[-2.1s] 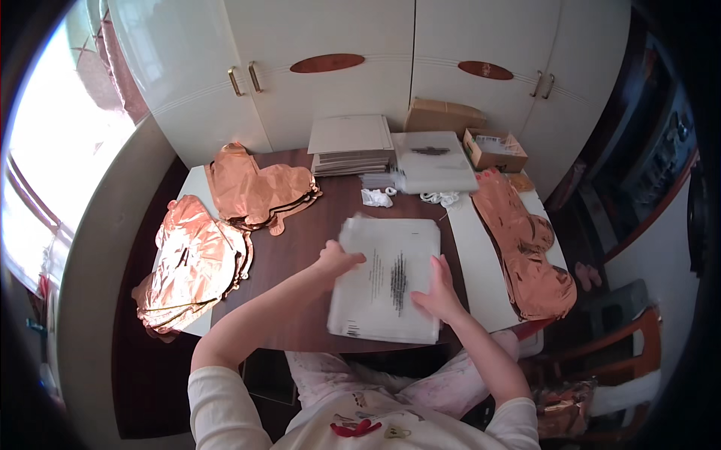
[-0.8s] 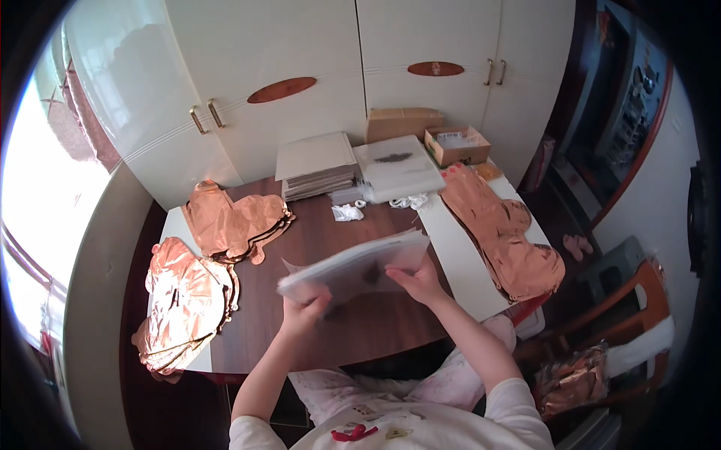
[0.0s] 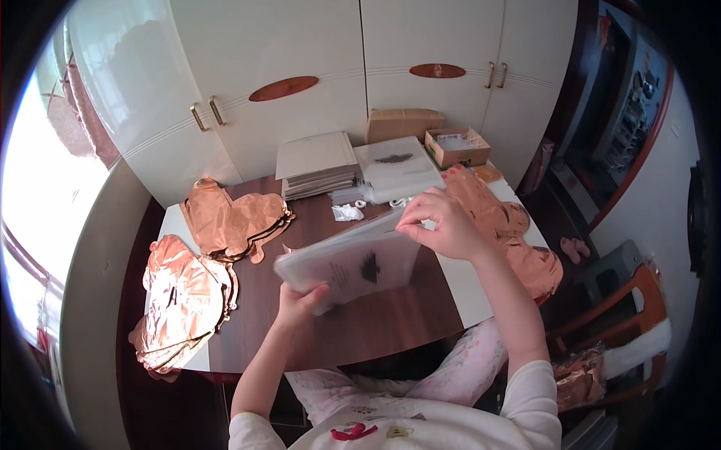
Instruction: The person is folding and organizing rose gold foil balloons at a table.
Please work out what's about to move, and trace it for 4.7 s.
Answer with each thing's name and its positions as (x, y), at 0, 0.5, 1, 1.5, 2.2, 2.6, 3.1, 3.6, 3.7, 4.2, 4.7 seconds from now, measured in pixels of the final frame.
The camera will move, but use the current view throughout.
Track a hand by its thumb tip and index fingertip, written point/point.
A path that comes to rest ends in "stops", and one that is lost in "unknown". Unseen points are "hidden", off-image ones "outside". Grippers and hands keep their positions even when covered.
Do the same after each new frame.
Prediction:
stack of clear printed plastic bags: (351, 261) (351, 261) (350, 261) (348, 260) (349, 264) (347, 267) (346, 266) (346, 265) (345, 271) (341, 289) (342, 293)
left hand: (325, 288)/(322, 277) (324, 287)/(321, 279) (325, 287)/(322, 279) (326, 287)/(323, 279) (327, 290)/(325, 288) (327, 289)/(326, 287) (327, 287)/(323, 277) (328, 279)/(317, 265) (326, 283)/(314, 270) (319, 304)/(307, 293) (319, 306)/(309, 295)
right hand: (405, 229)/(406, 228) (401, 226)/(406, 225) (402, 223)/(403, 221) (407, 238)/(403, 224) (377, 240)/(382, 237) (364, 240)/(371, 236) (356, 246)/(363, 240) (325, 207)/(333, 202) (315, 211)/(323, 207) (289, 205)/(294, 203) (378, 218)/(382, 207)

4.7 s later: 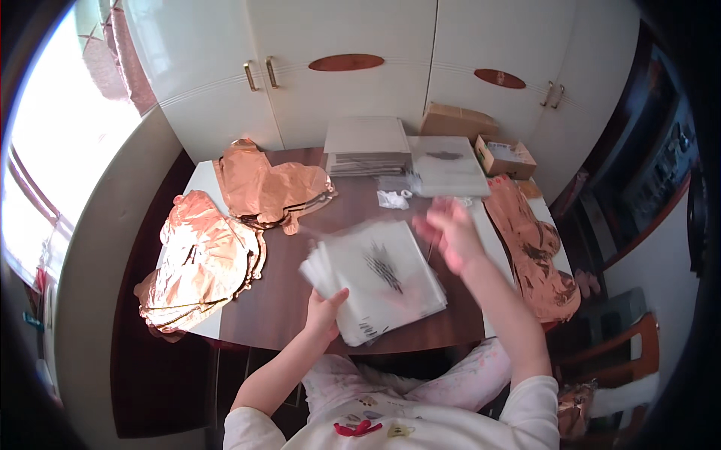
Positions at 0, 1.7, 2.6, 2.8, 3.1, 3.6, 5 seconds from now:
stack of clear printed plastic bags: (375, 280) (392, 257) (387, 281) (388, 274) (384, 291) (370, 326) (373, 341)
left hand: (350, 289)/(340, 276) (351, 295)/(354, 281) (348, 295)/(348, 290) (348, 294)/(349, 290) (356, 314)/(354, 301) (355, 355)/(351, 341) (356, 375)/(359, 362)
right hand: (434, 212)/(439, 201) (425, 258)/(424, 244) (454, 276)/(441, 274) (438, 263)/(435, 257) (410, 233)/(396, 238) (377, 255)/(371, 265) (357, 274)/(357, 271)

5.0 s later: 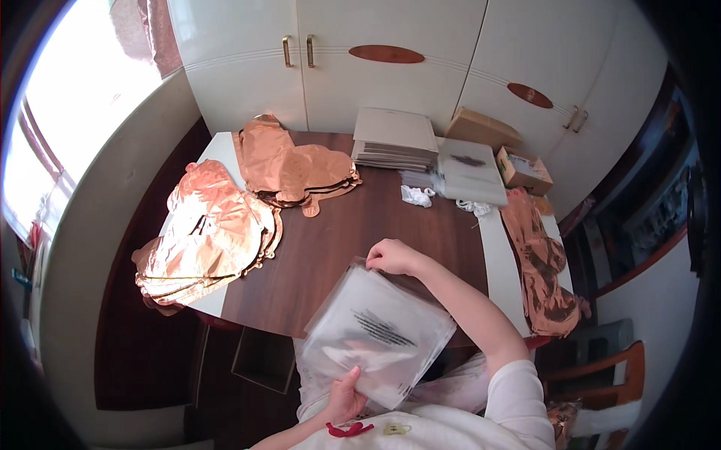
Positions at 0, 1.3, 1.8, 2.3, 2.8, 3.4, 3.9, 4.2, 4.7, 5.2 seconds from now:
stack of clear printed plastic bags: (377, 335) (391, 331) (384, 330) (402, 283) (403, 267) (403, 267) (416, 276) (413, 280) (404, 269) (412, 271)
left hand: (357, 368)/(361, 356) (368, 369)/(378, 359) (366, 358)/(368, 351) (356, 322)/(358, 322) (366, 290)/(362, 275) (361, 292)/(359, 282) (361, 296)/(362, 293) (363, 299)/(362, 295) (354, 281)/(356, 280) (369, 285)/(367, 267)
right hand: (369, 265)/(369, 263) (427, 389)/(431, 388) (401, 315)/(410, 275) (436, 273)/(438, 250) (426, 282)/(437, 263) (434, 283)/(451, 245) (477, 255)/(475, 245) (466, 288)/(470, 255) (430, 287)/(442, 260) (433, 270)/(457, 236)

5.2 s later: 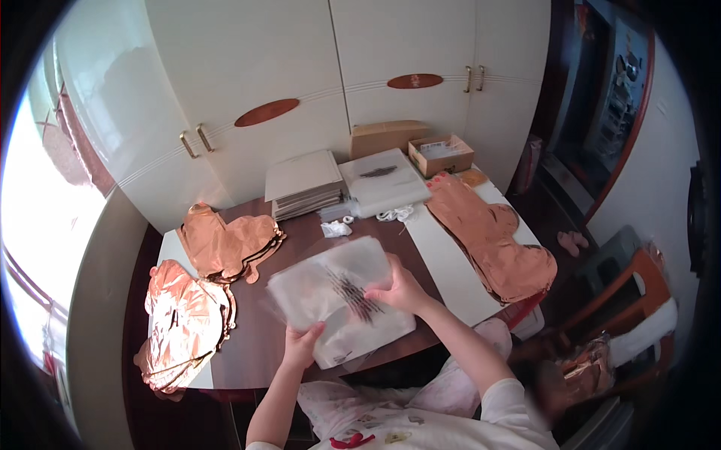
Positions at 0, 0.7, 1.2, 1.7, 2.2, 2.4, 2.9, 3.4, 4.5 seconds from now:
stack of clear printed plastic bags: (341, 300) (379, 173) (387, 171) (386, 174) (386, 174) (386, 174) (385, 173) (383, 168) (390, 167)
left hand: (320, 323)/(313, 308) (380, 178)/(364, 181) (391, 177)/(395, 177) (398, 185)/(405, 194) (387, 207)/(392, 212) (387, 210)/(390, 214) (385, 187)/(394, 194) (378, 174)/(382, 178) (383, 179)/(386, 181)
right hand: (367, 291)/(379, 251) (423, 276)/(428, 258) (427, 307)/(428, 281) (418, 299)/(419, 280) (413, 301)/(413, 289) (406, 304)/(406, 294) (418, 269)/(418, 264) (422, 243)/(421, 237) (404, 196)/(407, 193)

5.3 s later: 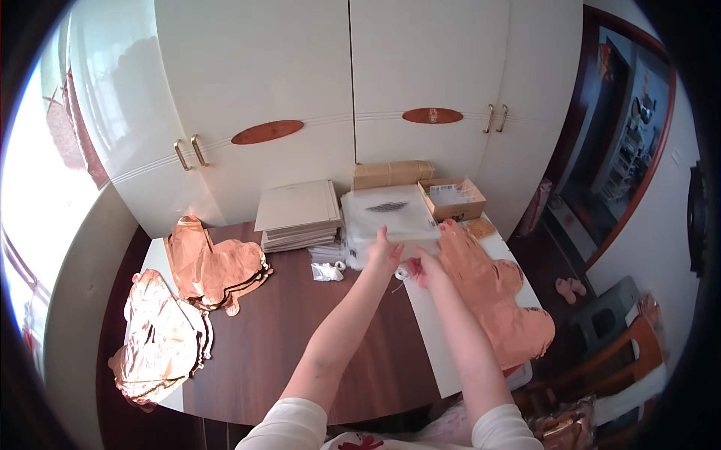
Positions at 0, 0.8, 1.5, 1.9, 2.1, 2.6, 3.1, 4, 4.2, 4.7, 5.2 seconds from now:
rose gold letter A foil balloon: (158, 335) (158, 335) (158, 335) (158, 335) (158, 335) (158, 335) (154, 342) (153, 339) (154, 338) (146, 338) (78, 321)
left hand: (381, 225)/(387, 232) (362, 255)/(372, 239) (364, 267)/(364, 237) (326, 349)/(326, 325) (271, 350)/(266, 331) (202, 354)/(189, 348) (203, 361)/(198, 362) (187, 349)/(187, 355) (185, 348)/(185, 355) (145, 337)/(149, 340) (41, 306)/(45, 303)
right hand: (411, 246)/(412, 252) (418, 258)/(415, 252) (420, 263)/(420, 251) (420, 274)/(419, 261) (386, 304)/(374, 289) unknown

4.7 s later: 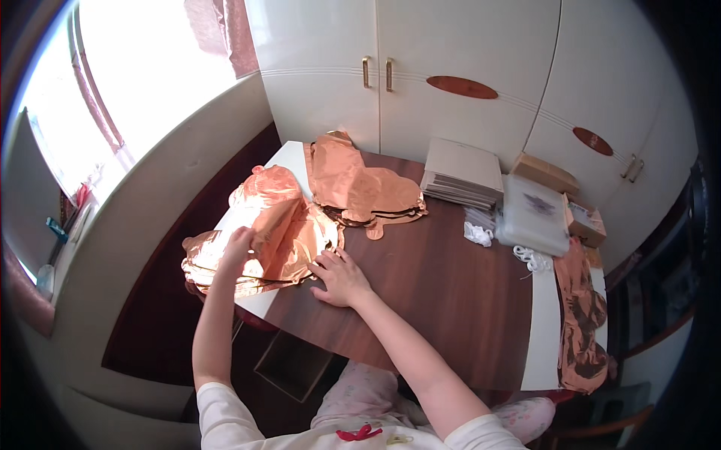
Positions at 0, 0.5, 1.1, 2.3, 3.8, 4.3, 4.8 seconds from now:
rose gold letter A foil balloon: (248, 231) (183, 183) (363, 255) (434, 330) (435, 315) stops
crumpled white tissue: (478, 234) (478, 234) (478, 234) (478, 234) (464, 391) (463, 379) (482, 365)
left hand: (251, 229)/(254, 233) (141, 149)/(151, 147) (363, 241)/(375, 248) (419, 308)/(427, 276) (440, 400)/(448, 373) (414, 407)/(419, 404) (464, 400)/(479, 381)
right hand: (315, 291)/(311, 260) (312, 289)/(310, 260) (403, 280)/(403, 277) (481, 293)/(488, 299) (462, 378)/(468, 373) (473, 374)/(484, 346) (434, 415)/(406, 382)

